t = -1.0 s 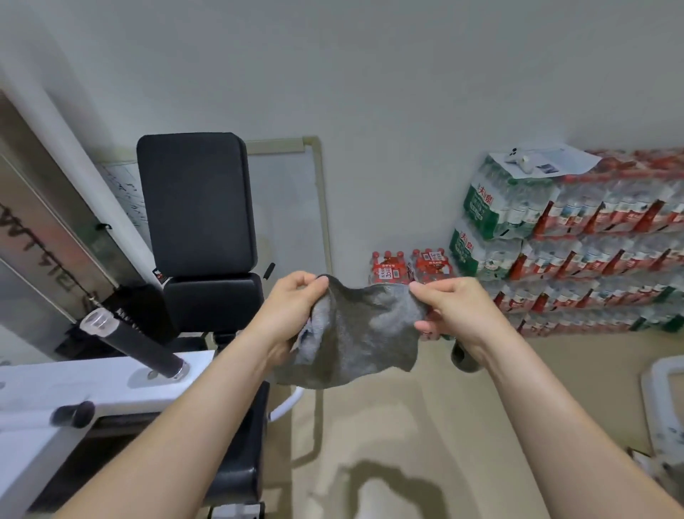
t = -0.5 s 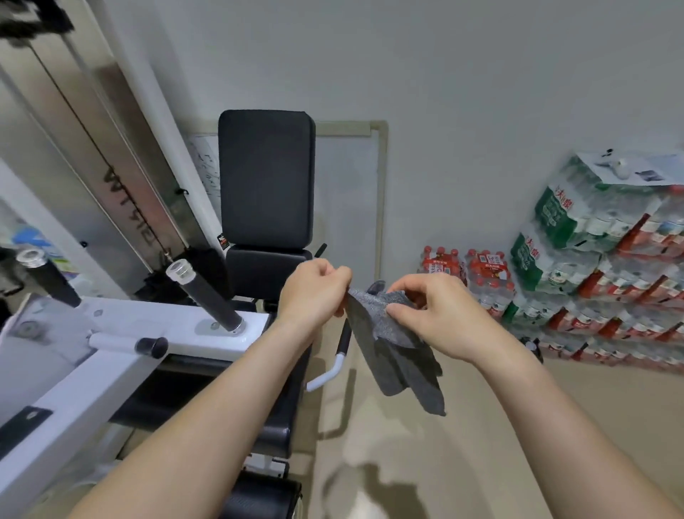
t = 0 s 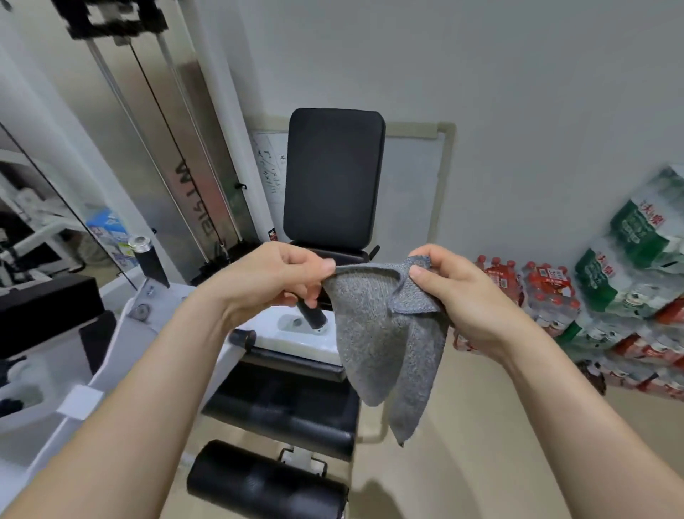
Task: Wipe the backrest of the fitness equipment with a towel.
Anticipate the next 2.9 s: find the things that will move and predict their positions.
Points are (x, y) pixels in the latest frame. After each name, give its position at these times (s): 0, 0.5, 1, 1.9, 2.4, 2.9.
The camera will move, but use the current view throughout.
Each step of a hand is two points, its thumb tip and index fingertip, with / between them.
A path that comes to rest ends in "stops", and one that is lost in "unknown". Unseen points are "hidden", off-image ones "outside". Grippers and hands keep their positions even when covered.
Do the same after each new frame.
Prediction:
gray towel: (387, 332) (244, 306) (213, 305) (210, 326) (226, 231) (276, 318)
left hand: (344, 274)/(323, 290) (216, 299)/(246, 265) (207, 240)/(228, 242) (177, 313)/(190, 282) (193, 234)/(182, 236) (244, 310)/(238, 304)
right hand: (407, 268)/(399, 274) (270, 256)/(265, 265) (237, 312)/(232, 305) (255, 309)/(244, 290) (258, 203)/(254, 202) (261, 301)/(275, 284)

